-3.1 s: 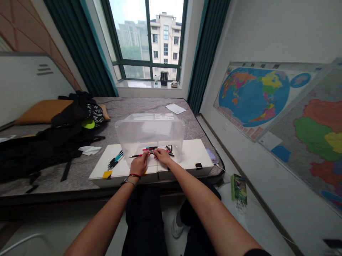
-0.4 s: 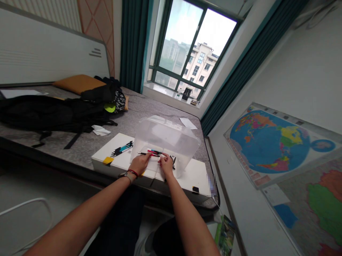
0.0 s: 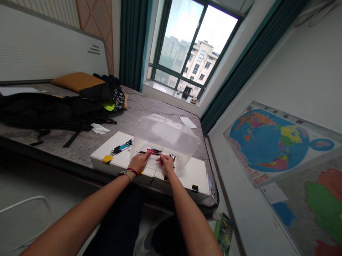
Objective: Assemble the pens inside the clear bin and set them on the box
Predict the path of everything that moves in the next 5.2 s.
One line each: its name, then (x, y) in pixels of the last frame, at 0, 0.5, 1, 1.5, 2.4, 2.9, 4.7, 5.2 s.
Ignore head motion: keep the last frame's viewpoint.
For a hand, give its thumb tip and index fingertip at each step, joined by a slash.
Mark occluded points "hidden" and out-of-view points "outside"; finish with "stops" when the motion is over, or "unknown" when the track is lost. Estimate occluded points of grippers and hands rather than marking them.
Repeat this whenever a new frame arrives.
red pen with black ends: (148, 153) (149, 153) (149, 153) (149, 153) (150, 157) (151, 155) hidden (126, 151)
left hand: (150, 156)/(151, 152) (150, 157)/(152, 153) (150, 157)/(152, 153) (151, 156)/(152, 153) (156, 165)/(152, 154) (155, 167)/(156, 158) unknown

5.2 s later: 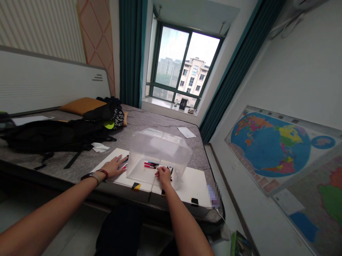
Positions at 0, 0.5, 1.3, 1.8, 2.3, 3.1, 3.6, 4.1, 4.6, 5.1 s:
left hand: (125, 169)/(126, 159) (125, 166)/(126, 160) (146, 168)/(150, 166) (143, 169)/(148, 166) (142, 169)/(149, 166) (138, 169)/(144, 163) (146, 170)/(148, 164) (146, 171)/(148, 166) (142, 170)/(149, 164) (143, 170)/(148, 162)
right hand: (159, 168)/(157, 170) (159, 168)/(157, 170) (160, 169)/(156, 171) (157, 165)/(153, 165) (157, 163)/(154, 164) (154, 166)/(153, 165) (155, 167)/(152, 167) (148, 162)/(148, 160) (159, 165)/(158, 165) (166, 162)/(164, 162)

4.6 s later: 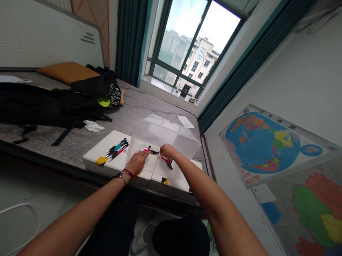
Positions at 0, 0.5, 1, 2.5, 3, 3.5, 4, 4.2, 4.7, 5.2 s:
right hand: (161, 154)/(160, 154) (169, 152)/(167, 152) (159, 152)/(158, 153) (151, 160)/(150, 159) (151, 160)/(150, 158) (147, 156)/(145, 155) (151, 155)/(150, 155) (149, 155)/(147, 154) (148, 155)/(147, 155) (164, 147)/(164, 147)

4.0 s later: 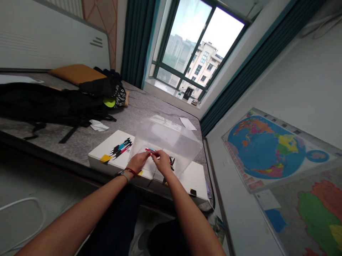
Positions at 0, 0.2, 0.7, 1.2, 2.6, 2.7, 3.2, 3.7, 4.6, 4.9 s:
right hand: (153, 155)/(152, 155) (151, 155)/(150, 154) (150, 155)/(150, 155) (166, 148)/(166, 148) (160, 153)/(161, 150) (158, 155)/(158, 153) (159, 155)/(155, 155) (159, 156)/(155, 154) (154, 158)/(153, 155) (153, 159)/(154, 153)

